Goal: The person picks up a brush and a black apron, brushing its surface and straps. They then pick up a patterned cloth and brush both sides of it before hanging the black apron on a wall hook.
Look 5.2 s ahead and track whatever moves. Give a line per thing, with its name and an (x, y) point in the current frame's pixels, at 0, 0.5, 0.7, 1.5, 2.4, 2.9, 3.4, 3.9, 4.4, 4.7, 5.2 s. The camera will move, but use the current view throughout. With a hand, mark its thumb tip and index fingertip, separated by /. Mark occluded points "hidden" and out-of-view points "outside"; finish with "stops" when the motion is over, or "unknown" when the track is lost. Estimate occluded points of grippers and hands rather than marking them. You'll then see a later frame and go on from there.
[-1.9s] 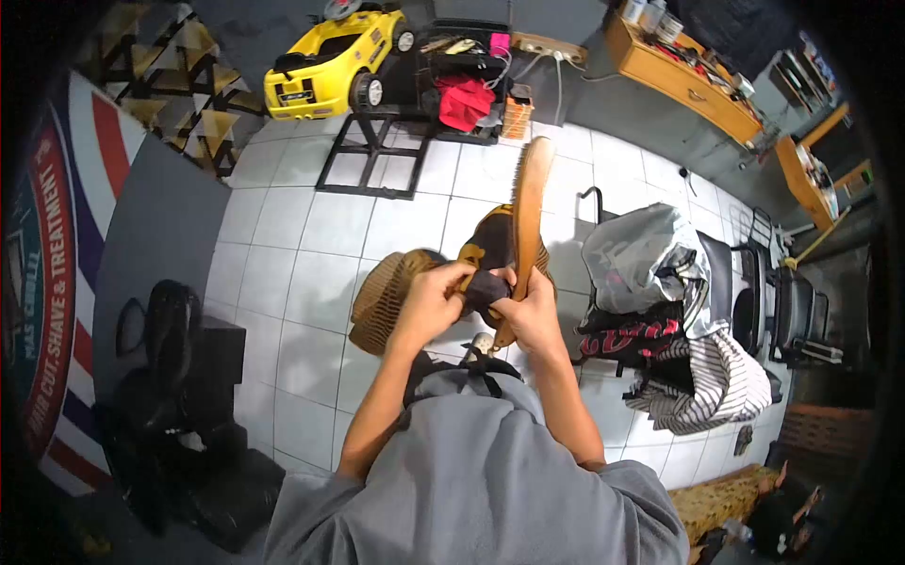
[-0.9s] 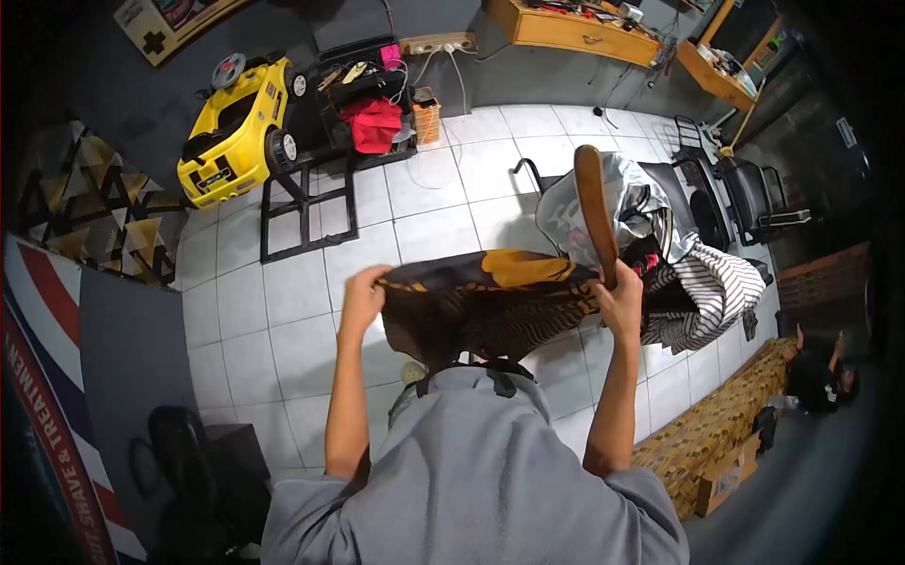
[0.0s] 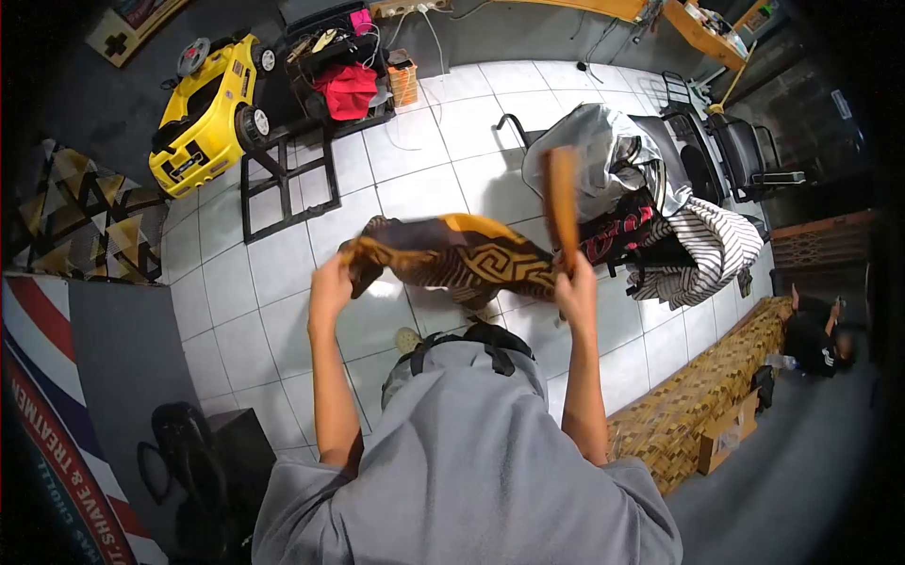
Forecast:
black and gold patterned cloth: (452, 258) (452, 309) (450, 334) (456, 354) (454, 275) (461, 277) (397, 281) (392, 274) (338, 302) (345, 330) (276, 344)
wooden hand brush: (561, 212) (515, 263) (514, 325) (487, 358) (529, 261) (517, 203) (494, 300) (402, 238) (436, 251) (378, 206) (468, 312)
left hand: (339, 271)/(344, 260) (391, 328)/(392, 320) (398, 362)/(390, 374) (422, 372)/(428, 375) (433, 281)/(435, 288) (450, 282)/(450, 282) (324, 267)/(316, 257) (364, 232)/(363, 223) (282, 240)/(293, 227) (322, 241)/(325, 231) (226, 283)/(233, 254)
right hand: (564, 266)/(563, 256) (533, 304)/(528, 308) (530, 357)/(534, 362) (517, 377)/(521, 371) (537, 294)/(538, 297) (530, 245)/(516, 281) (502, 303)/(518, 312) (430, 270)/(432, 296) (467, 271)/(481, 297) (416, 258)/(400, 284) (464, 314)/(476, 318)

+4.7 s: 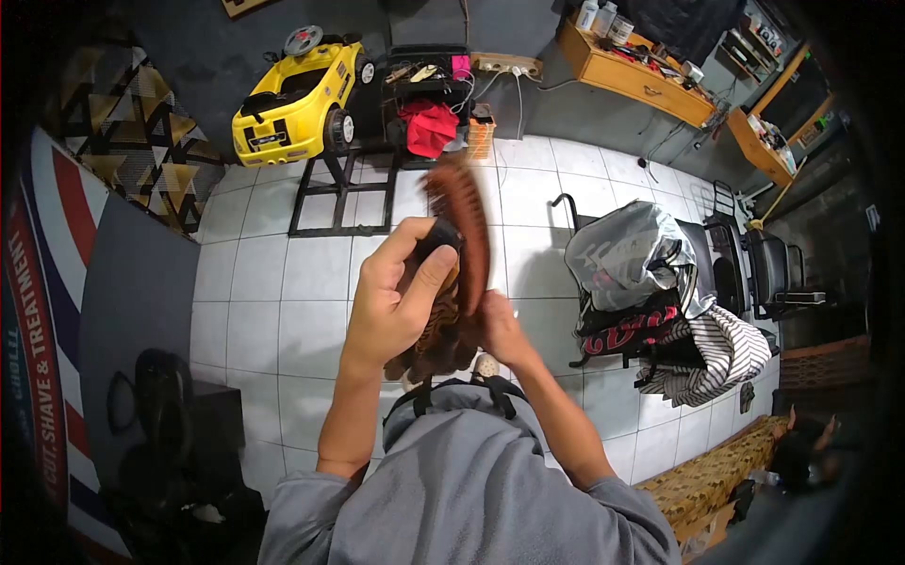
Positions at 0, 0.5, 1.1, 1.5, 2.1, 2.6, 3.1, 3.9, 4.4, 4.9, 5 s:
black and gold patterned cloth: (438, 325) (372, 317) (369, 320) (422, 340) (532, 312) (558, 305) (579, 294) (556, 272) (556, 268) (556, 272) (560, 280)
wooden hand brush: (465, 240) (489, 364) (491, 328) (492, 286) (520, 275) (550, 265) (536, 346) (521, 348) (550, 270) (542, 303) (580, 260)
left hand: (448, 247)/(449, 241) (349, 248)/(362, 227) (376, 250)/(396, 213) (436, 295)/(438, 213) (539, 261)/(505, 165) (581, 257)/(564, 204) (575, 242)/(559, 171) (562, 245)/(510, 154) (577, 235)/(499, 151) (560, 245)/(477, 160) (568, 253)/(481, 165)
right hand: (486, 293)/(460, 313) (486, 365)/(495, 372) (434, 371)/(441, 367) (496, 316)/(483, 346) (503, 379)/(512, 380) (553, 324)/(531, 341) (537, 355)/(541, 367) (531, 357)/(536, 368) (552, 325)/(534, 352) (552, 330)/(545, 350) (589, 304)/(570, 329)

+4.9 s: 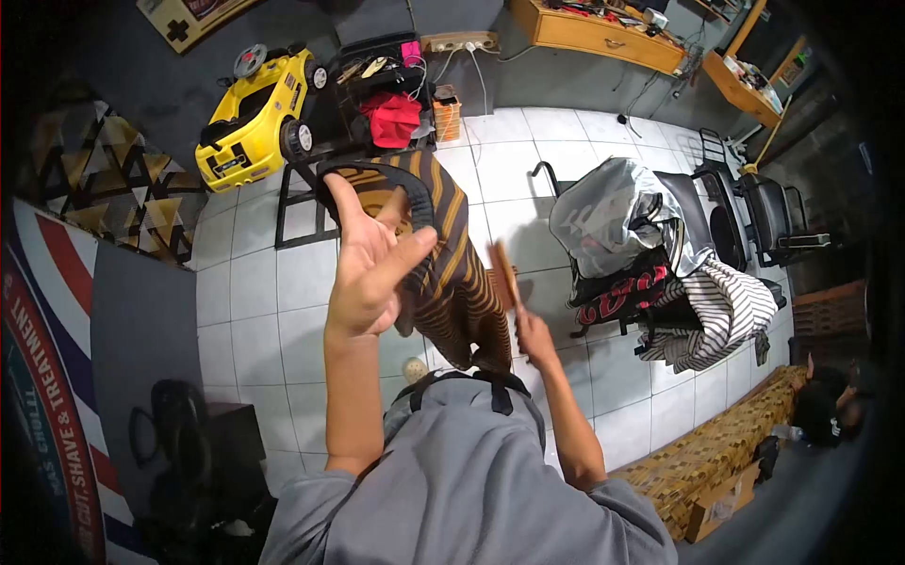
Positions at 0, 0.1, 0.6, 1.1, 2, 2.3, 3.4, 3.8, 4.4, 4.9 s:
black and gold patterned cloth: (445, 261) (454, 269) (433, 269) (454, 269) (373, 276) (361, 238) (412, 281) (450, 262) (440, 290) (449, 277)
wooden hand brush: (506, 282) (524, 234) (479, 336) (525, 214) (485, 220) (467, 324) (519, 312) (470, 284) (526, 271) (464, 332)
left hand: (431, 233)/(348, 161) (446, 239)/(353, 164) (426, 235)/(316, 153) (443, 231)/(338, 175) (460, 246)/(310, 196) (394, 257)/(242, 211) (369, 229)/(286, 185) (456, 213)/(375, 146) (375, 225)/(393, 175) (422, 208)/(403, 149)
right hand: (519, 310)/(518, 331) (540, 280)/(525, 309) (484, 357)/(487, 355) (530, 278)/(503, 300) (489, 293)/(471, 313) (472, 339)/(481, 348) (527, 331)/(528, 348) (475, 304)/(464, 313) (542, 302)/(523, 323) (471, 357)/(471, 349)

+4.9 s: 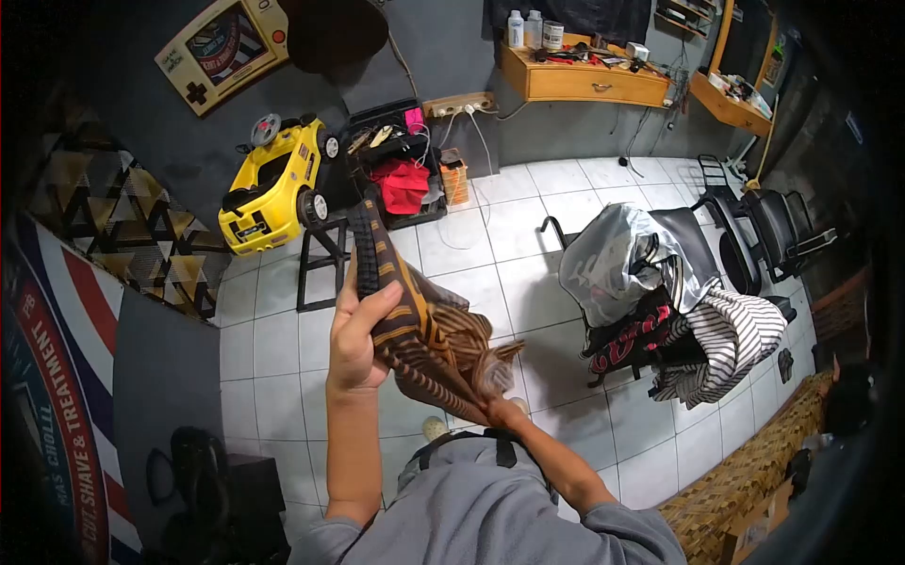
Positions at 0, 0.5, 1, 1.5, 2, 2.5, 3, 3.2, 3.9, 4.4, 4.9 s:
black and gold patterned cloth: (424, 339) (445, 355) (392, 369) (417, 387) (422, 386) (437, 385) (459, 373) (436, 371) (405, 350) (358, 325) (400, 333)
wooden hand brush: (474, 388) (490, 287) (480, 367) (428, 291) (427, 325) (614, 276) (519, 233) (488, 296) (494, 293) (477, 383) (425, 286)
left hand: (397, 285)/(384, 235) (385, 301)/(399, 294) (308, 318)/(322, 311) (360, 341)/(371, 339) (371, 317)/(382, 311) (367, 325)/(378, 312) (438, 331)/(443, 333) (421, 310)/(433, 313) (361, 282)/(367, 271) (317, 261)/(323, 229) (379, 266)/(365, 227)
right hand: (480, 412)/(482, 405) (499, 344)/(479, 353) (489, 384)/(497, 385) (441, 358)/(444, 347) (453, 387)/(450, 374) (540, 352)/(551, 353) (533, 302)/(537, 310) (498, 355)/(485, 372) (510, 338)/(503, 365) (488, 399)/(498, 402) (439, 346)/(430, 364)

